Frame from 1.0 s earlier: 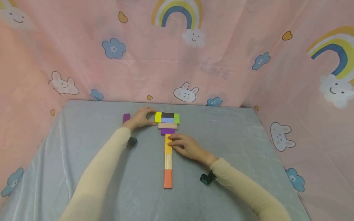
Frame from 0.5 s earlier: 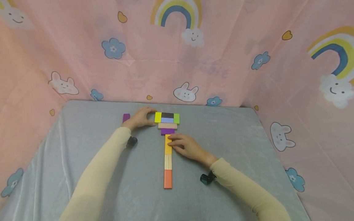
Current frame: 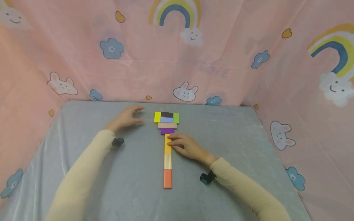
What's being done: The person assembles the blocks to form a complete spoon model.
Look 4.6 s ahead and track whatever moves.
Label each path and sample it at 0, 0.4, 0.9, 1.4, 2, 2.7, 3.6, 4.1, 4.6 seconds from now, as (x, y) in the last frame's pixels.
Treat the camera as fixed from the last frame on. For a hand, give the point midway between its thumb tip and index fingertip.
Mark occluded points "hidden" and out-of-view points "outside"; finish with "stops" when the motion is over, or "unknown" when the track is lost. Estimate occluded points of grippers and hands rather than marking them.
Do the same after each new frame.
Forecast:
dark purple rectangular block: (126, 118) (126, 118) (126, 119) (126, 120) (126, 120) (129, 118) (152, 110) (163, 107) (166, 109)
left hand: (149, 114) (134, 114) (132, 114) (131, 116) (130, 117) (130, 117) (153, 110) (164, 108) (167, 108)

